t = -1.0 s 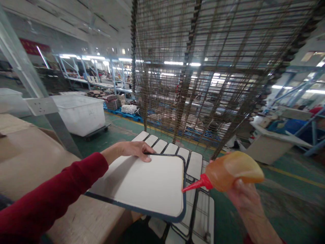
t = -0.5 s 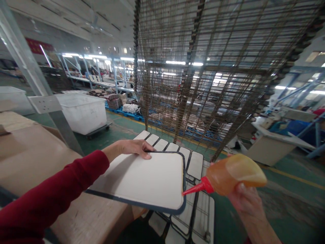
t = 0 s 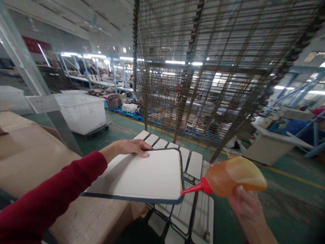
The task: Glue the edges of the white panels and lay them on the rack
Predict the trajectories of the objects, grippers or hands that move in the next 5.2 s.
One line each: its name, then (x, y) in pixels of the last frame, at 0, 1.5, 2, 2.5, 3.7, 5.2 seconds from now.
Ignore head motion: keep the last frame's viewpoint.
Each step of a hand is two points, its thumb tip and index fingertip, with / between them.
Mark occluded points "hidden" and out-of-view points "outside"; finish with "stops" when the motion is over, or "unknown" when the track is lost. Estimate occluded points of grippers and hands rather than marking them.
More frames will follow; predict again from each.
amber glue bottle with red nozzle: (233, 178) (225, 177) (215, 173) (206, 170) (201, 174) (190, 189)
white panel with dark border: (140, 175) (143, 181) (140, 180) (141, 180) (141, 184) (144, 167)
left hand: (149, 158)/(156, 157) (147, 159)/(151, 159) (143, 159)/(147, 159) (144, 157)/(148, 158) (146, 152)/(148, 156) (148, 141)/(144, 145)
right hand: (234, 183)/(233, 159) (218, 178)/(230, 169) (209, 173)/(218, 167) (204, 169)/(212, 166) (200, 174)/(206, 169) (191, 189)/(196, 178)

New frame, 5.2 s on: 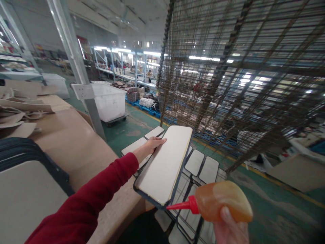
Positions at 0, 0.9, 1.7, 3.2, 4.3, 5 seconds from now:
amber glue bottle with red nozzle: (220, 202) (222, 187) (247, 161) (232, 174) (276, 192) (230, 174)
white panel with dark border: (165, 165) (167, 170) (168, 174) (175, 176) (175, 175) (164, 165)
left hand: (171, 140)/(166, 143) (174, 142)/(169, 143) (177, 148)/(173, 149) (183, 153)/(182, 148) (177, 152)/(176, 146) (170, 143)/(172, 140)
right hand: (224, 203)/(228, 192) (223, 188)/(228, 179) (247, 159)/(257, 155) (232, 176)/(237, 169) (278, 201)/(280, 192) (228, 174)/(241, 169)

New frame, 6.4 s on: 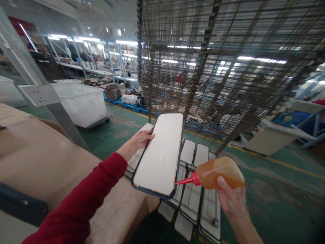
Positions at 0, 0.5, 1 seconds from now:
amber glue bottle with red nozzle: (217, 174) (218, 176) (227, 162)
white panel with dark border: (160, 153) (159, 149) (169, 152)
left hand: (157, 137)/(158, 132) (151, 136)/(151, 130) (158, 139)/(157, 134)
right hand: (218, 176)/(222, 168) (219, 177)/(225, 169) (228, 160)/(234, 156)

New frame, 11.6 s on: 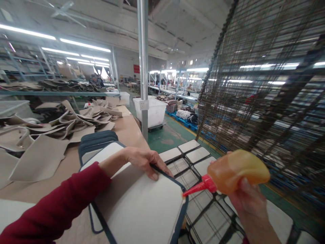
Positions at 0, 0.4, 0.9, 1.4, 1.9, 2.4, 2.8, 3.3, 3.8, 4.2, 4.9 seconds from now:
amber glue bottle with red nozzle: (235, 172) (240, 174) (232, 176) (227, 177) (226, 179) (223, 172) (222, 175) (228, 176) (227, 171) (217, 164) (206, 157)
white panel with dark border: (136, 200) (137, 199) (133, 202) (133, 201) (135, 194) (136, 189) (136, 186) (135, 182) (141, 185) (144, 185) (139, 189)
left hand: (159, 186)/(175, 182) (160, 178)/(172, 175) (156, 177)/(168, 175) (153, 173)/(167, 171) (153, 168)/(166, 166) (155, 164)/(166, 163) (153, 162)/(164, 160) (151, 155)/(160, 151) (153, 153)/(157, 146) (152, 154)/(154, 146) (147, 152)/(148, 152)
right hand: (240, 174)/(235, 158) (240, 176)/(245, 166) (232, 178)/(237, 163) (228, 179)/(229, 162) (227, 181)/(224, 163) (223, 173)/(225, 161) (222, 175)/(225, 165) (226, 175)/(231, 170) (223, 169)/(234, 163) (216, 161)/(222, 157) (205, 156)/(211, 150)

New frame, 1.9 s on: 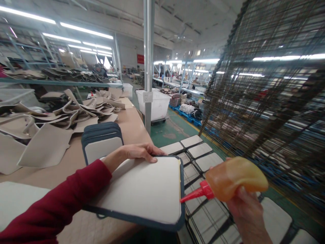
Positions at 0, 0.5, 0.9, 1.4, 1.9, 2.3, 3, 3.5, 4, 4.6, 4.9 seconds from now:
amber glue bottle with red nozzle: (234, 179) (232, 172) (231, 174) (236, 176) (235, 171) (225, 163) (213, 155) (214, 151) (212, 157) (210, 162) (211, 164)
white panel with dark border: (138, 188) (139, 183) (139, 180) (138, 175) (143, 178) (147, 178) (141, 182) (144, 179) (143, 181) (144, 181) (146, 177)
left hand: (157, 163)/(169, 162) (159, 159)/(170, 159) (157, 157)/(168, 156) (155, 149)/(164, 145) (157, 147)/(160, 140) (155, 148)/(157, 140) (151, 146)/(151, 146) (151, 144)/(154, 144) (150, 144)/(152, 143) (151, 141)/(153, 142) unknown
right hand: (237, 182)/(233, 162) (233, 173)/(234, 160) (232, 175)/(234, 165) (235, 175)/(240, 170) (232, 168)/(244, 162) (224, 160)/(231, 156) (212, 154)/(218, 148) (214, 148)/(219, 144) (211, 154)/(216, 149) (210, 160)/(216, 153) (212, 164)/(216, 157)

